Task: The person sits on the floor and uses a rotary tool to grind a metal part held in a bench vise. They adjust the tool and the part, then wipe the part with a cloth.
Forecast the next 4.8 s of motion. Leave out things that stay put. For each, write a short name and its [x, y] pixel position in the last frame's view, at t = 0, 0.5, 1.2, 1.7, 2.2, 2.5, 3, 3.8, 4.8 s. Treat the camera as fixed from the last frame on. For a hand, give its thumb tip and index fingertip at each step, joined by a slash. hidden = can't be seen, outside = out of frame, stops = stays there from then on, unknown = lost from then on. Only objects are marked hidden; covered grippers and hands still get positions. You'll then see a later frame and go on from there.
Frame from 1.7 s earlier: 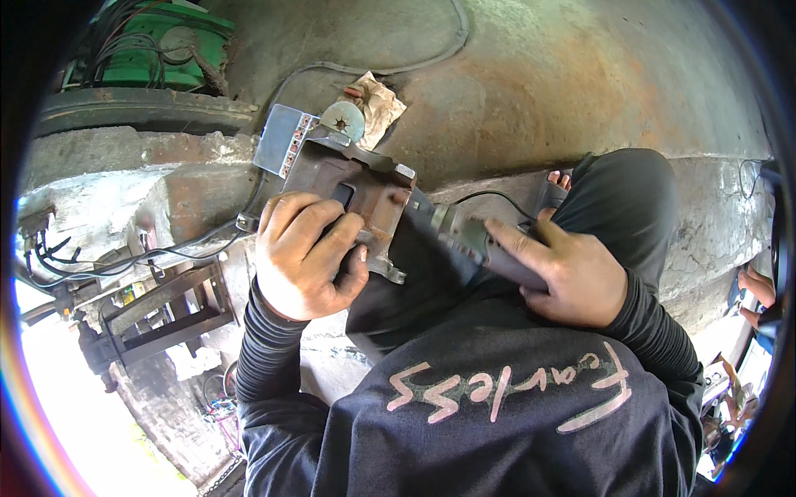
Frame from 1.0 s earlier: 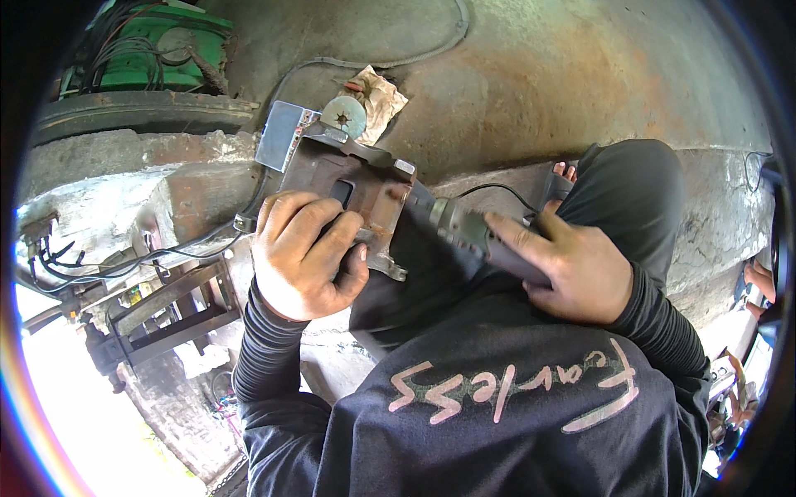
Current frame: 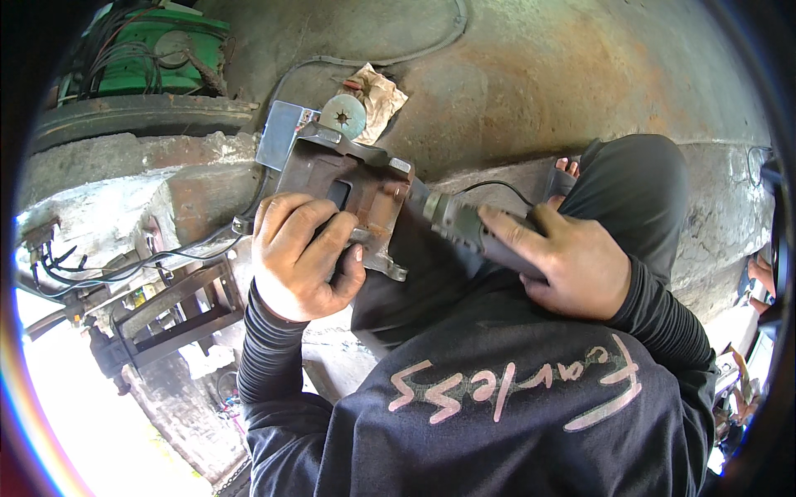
metal brake caliper: [347, 199] [345, 197] [344, 201] [327, 229] [327, 230] [322, 231] [314, 233] stops
gray rotary tool: [488, 236] [476, 241] [470, 241] [479, 253] [477, 253] [475, 256] [491, 268] [557, 165] [547, 171]
left hand: [349, 249]/[347, 218] [348, 249]/[345, 218] [345, 252]/[336, 227] [339, 295]/[323, 279] [334, 293]/[321, 281] [324, 292]/[309, 277] [302, 295]/[288, 274] [325, 296]/[318, 257] [325, 296]/[315, 254]
right hand: [534, 287]/[483, 217] [528, 285]/[474, 217] [524, 280]/[473, 216] [530, 294]/[481, 230] [527, 287]/[480, 230] [528, 293]/[480, 233] [550, 295]/[496, 234] [570, 247]/[578, 127] [559, 251]/[563, 137]

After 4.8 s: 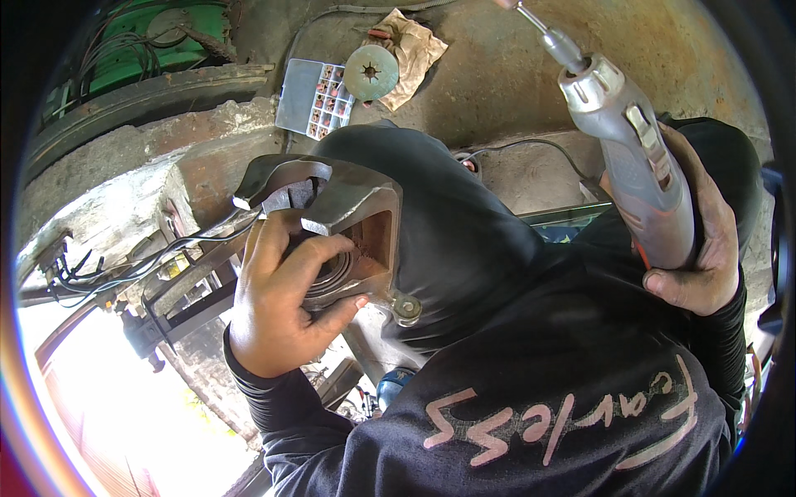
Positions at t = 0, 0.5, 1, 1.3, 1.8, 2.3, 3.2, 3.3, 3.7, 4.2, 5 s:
metal brake caliper: [336, 227] [337, 228] [337, 228] [337, 228] [337, 227] [337, 226] [355, 207] [356, 208] [350, 223] [343, 219] [343, 215]
gray rotary tool: [638, 164] [642, 161] [642, 158] [644, 156] [645, 156] [643, 155] [618, 221] [601, 242] [543, 258] [537, 236] [527, 256]
left hand: [355, 301]/[340, 252] [356, 298]/[340, 252] [354, 300]/[341, 252] [355, 298]/[338, 251] [356, 299]/[343, 253] [356, 299]/[347, 255] [371, 278]/[355, 248] [372, 277]/[351, 251] [353, 271]/[334, 286] [377, 348]/[336, 293] [375, 349]/[336, 302]
right hand: [646, 280]/[652, 118] [647, 280]/[655, 116] [648, 278]/[655, 113] [648, 279]/[657, 114] [648, 279]/[657, 112] [644, 279]/[657, 112] [640, 321]/[632, 178] [632, 318]/[618, 202] [613, 319]/[567, 233] [604, 288]/[549, 203] [594, 290]/[539, 218]

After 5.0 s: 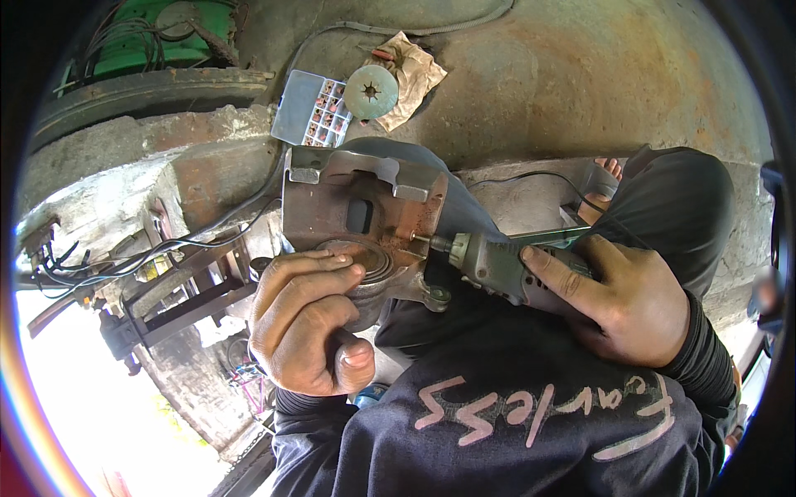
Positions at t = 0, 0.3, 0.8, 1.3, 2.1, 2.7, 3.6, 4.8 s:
gray rotary tool: [516, 272] [516, 271] [515, 266] [511, 263] [509, 278] [506, 283] [507, 289] [512, 275]
left hand: [396, 348]/[346, 309] [398, 343]/[346, 308] [405, 342]/[349, 309] [401, 341]/[347, 310] [401, 352]/[346, 319] [397, 350]/[341, 313] [375, 342]/[339, 316] [372, 335]/[339, 311]
right hand: [575, 302]/[529, 239] [581, 300]/[536, 237] [584, 314]/[541, 243] [580, 315]/[535, 245] [577, 314]/[526, 263] [571, 316]/[521, 270] [568, 317]/[521, 272] [581, 313]/[532, 256]

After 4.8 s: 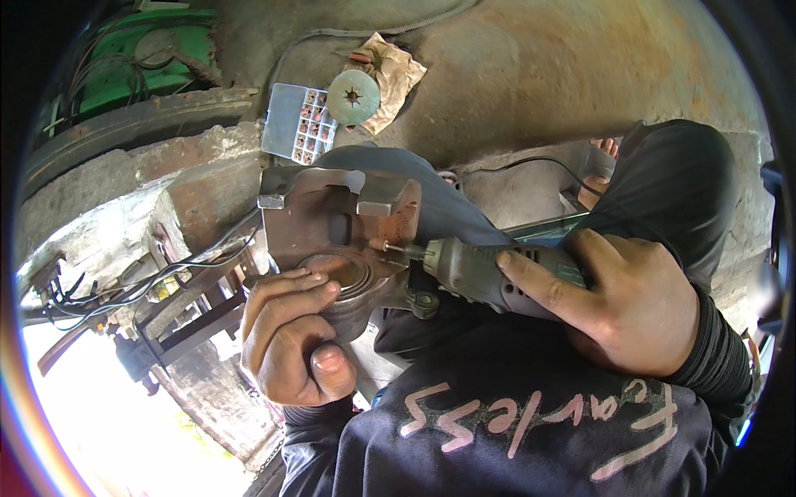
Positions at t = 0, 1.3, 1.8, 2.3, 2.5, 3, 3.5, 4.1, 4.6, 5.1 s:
metal brake caliper: [342, 242] [321, 220] [304, 239] [291, 254] [287, 251] [300, 232] [321, 227] [339, 210] [353, 194] [357, 231]
gray rotary tool: [500, 276] [605, 95] [570, 36] [565, 52] stops
stained beige cloth: [391, 78] [391, 78] [391, 78] [391, 78] [395, 77] [405, 32] [269, 153] [376, 202] [400, 193] [424, 170]
left hand: [344, 354]/[324, 327] [280, 249]/[295, 255] [298, 271]/[303, 283] [282, 306]/[299, 304] [282, 316]/[298, 307] [330, 293]/[312, 277] [331, 288]/[311, 252] [365, 285]/[300, 200] [385, 225]/[296, 169] [361, 261]/[265, 172]
right hand: [579, 310]/[518, 256] [615, 29]/[579, 57] [558, 55]/[580, 23] [486, 46]/[494, 14] [417, 64]/[427, 37] [421, 14]/outside [417, 224]/[356, 116] [371, 275]/[332, 223] [418, 250]/[406, 226] [571, 114]/[566, 101]

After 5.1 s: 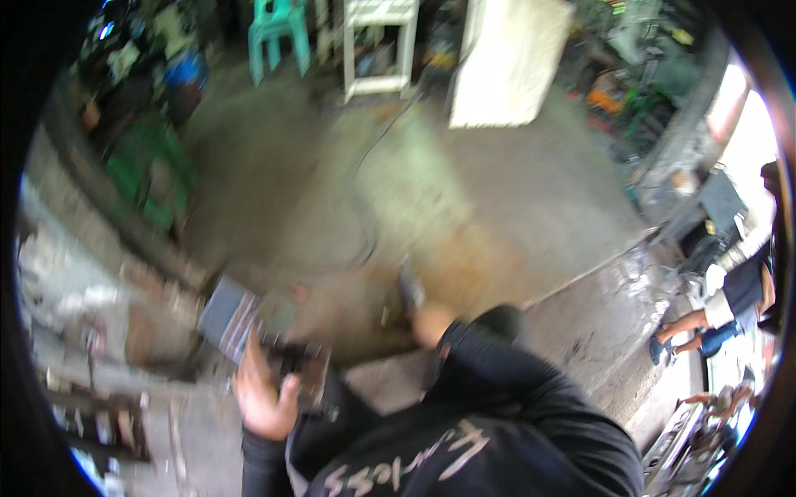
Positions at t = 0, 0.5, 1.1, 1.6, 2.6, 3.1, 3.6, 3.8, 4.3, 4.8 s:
metal brake caliper: [296, 370] [282, 375] [277, 379] [279, 381] [280, 375] [287, 378] [283, 375] [281, 377] [283, 379] [288, 378]
stained beige cloth: [330, 345] [354, 316] [306, 377] [324, 379] [320, 392] [336, 404] [325, 402] [322, 406] [364, 382] [330, 399]
left hand: [300, 379]/[248, 330] [282, 406]/[238, 341] [288, 419]/[236, 353] [292, 420]/[228, 362] [294, 411]/[229, 356] [303, 418]/[229, 359] [293, 413]/[225, 356] [302, 416]/[226, 356] [292, 415]/[221, 357] [304, 420]/[229, 356]
right hand: [413, 330]/[411, 324] [385, 330]/[374, 294] [313, 404]/[277, 379] [362, 389]/[361, 383] [335, 424]/[298, 390] [367, 407]/[322, 405] [341, 418]/[309, 395] [349, 419]/[325, 410] [386, 400]/[365, 391] [356, 410]/[352, 404]

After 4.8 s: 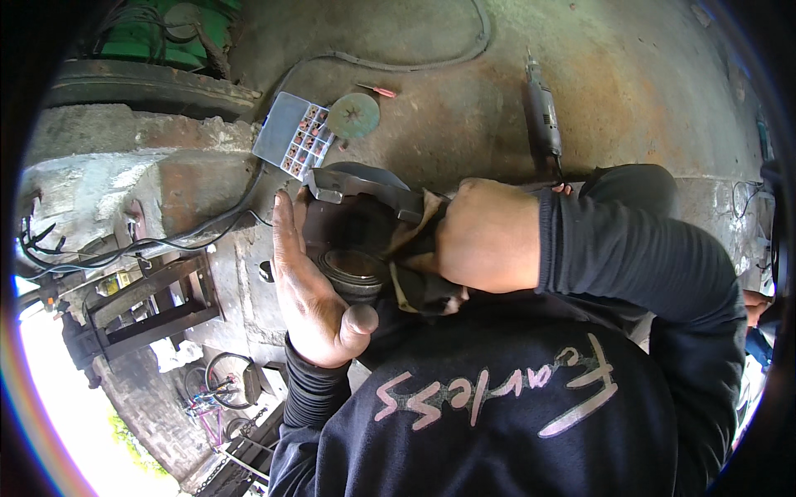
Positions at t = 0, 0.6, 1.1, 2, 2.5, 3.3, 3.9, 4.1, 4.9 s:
metal brake caliper: [358, 236] [344, 225] [361, 239] [345, 243] [351, 250] [350, 253] [331, 238] [326, 234] [348, 244]
stained beige cloth: [423, 255] [415, 239] [523, 192] [436, 285] [400, 221] [544, 203] [383, 267] [385, 262] [400, 241]
left hand: [381, 329]/[266, 202] [390, 316]/[280, 190] [417, 281]/[287, 181] [385, 317]/[274, 202] [432, 303]/[300, 186] [420, 305]/[283, 195] [412, 325]/[283, 202] [406, 332]/[284, 205] [422, 300]/[294, 189]
right hand: [458, 273]/[452, 260] [434, 257]/[382, 238] [525, 231]/[525, 199] [463, 285]/[416, 269] [437, 259]/[406, 214] [555, 243]/[529, 199] [417, 282]/[376, 247] [420, 283]/[375, 255] [433, 254]/[390, 207]

